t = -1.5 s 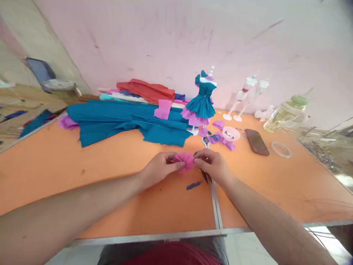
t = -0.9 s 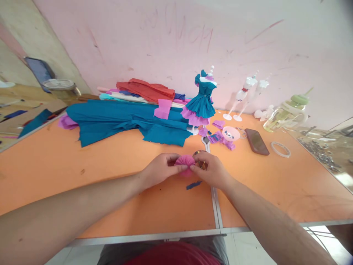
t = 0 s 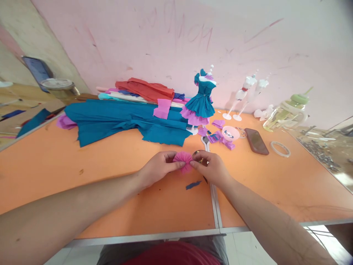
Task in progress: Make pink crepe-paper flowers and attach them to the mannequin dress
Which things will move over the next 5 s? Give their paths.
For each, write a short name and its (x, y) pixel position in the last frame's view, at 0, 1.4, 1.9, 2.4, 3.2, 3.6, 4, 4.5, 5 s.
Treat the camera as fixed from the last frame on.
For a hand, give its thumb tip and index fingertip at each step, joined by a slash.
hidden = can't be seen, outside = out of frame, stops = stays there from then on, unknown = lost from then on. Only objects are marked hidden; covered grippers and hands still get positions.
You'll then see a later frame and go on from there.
pink crepe-paper flower: (184, 161) (183, 159) (182, 158) (182, 156) (176, 151) (174, 151) (175, 150) (176, 149) (178, 152)
yellow and black thread snips: (202, 162) (202, 162) (202, 162) (202, 162) (203, 167) (205, 166) (214, 146) (199, 155) (196, 158)
left hand: (187, 162)/(187, 160) (186, 159)/(187, 158) (186, 158)/(187, 157) (185, 156)/(186, 155) (179, 150)/(180, 147) (178, 151)/(178, 147) (178, 149)/(179, 145) (179, 149)/(179, 145) (181, 152)/(182, 148)
right hand: (191, 162)/(193, 163) (189, 163)/(190, 163) (191, 161)/(190, 165) (191, 162)/(191, 161) (207, 160)/(197, 159) (210, 161)/(203, 166) (215, 153)/(211, 149) (195, 158)/(195, 162) unknown

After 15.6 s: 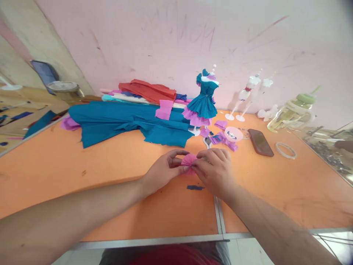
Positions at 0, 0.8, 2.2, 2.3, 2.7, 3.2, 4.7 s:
pink crepe-paper flower: (190, 163) (190, 163) (187, 169) (187, 169) (190, 166) (190, 172) (193, 164)
left hand: (191, 166)/(189, 154) (189, 161)/(189, 155) (191, 171)/(189, 172) (190, 172)/(188, 173) (195, 172)/(195, 167) (193, 173)/(189, 175) (191, 165)/(190, 166)

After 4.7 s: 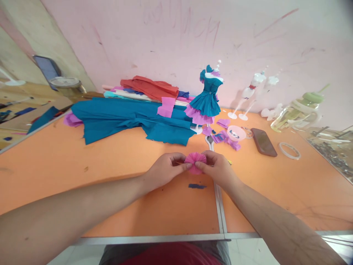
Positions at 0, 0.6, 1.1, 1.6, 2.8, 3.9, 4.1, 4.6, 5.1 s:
pink crepe-paper flower: (195, 163) (197, 158) (223, 114) (216, 89) (212, 97) (211, 95) (211, 95) (211, 95) (206, 101)
left hand: (193, 164)/(192, 165) (194, 162)/(195, 160) (194, 106)/(192, 92) unknown
right hand: (196, 162)/(197, 163) (199, 158)/(200, 158) (228, 116)/(226, 117) (223, 88)/(220, 91) (216, 96)/(216, 98) (217, 93)/(220, 95) (218, 91)/(220, 96) (219, 91)/(219, 95) (210, 103)/(209, 107)

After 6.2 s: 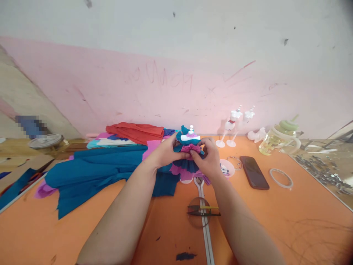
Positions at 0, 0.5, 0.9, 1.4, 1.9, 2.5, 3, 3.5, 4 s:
right hand: (192, 151)/(197, 149) (193, 148)/(202, 144) (198, 147)/(201, 142) (198, 150)/(200, 150) (194, 152)/(197, 147) (192, 158)/(190, 158) (189, 154)/(190, 151) (193, 149)/(194, 151) (194, 148)/(196, 149)

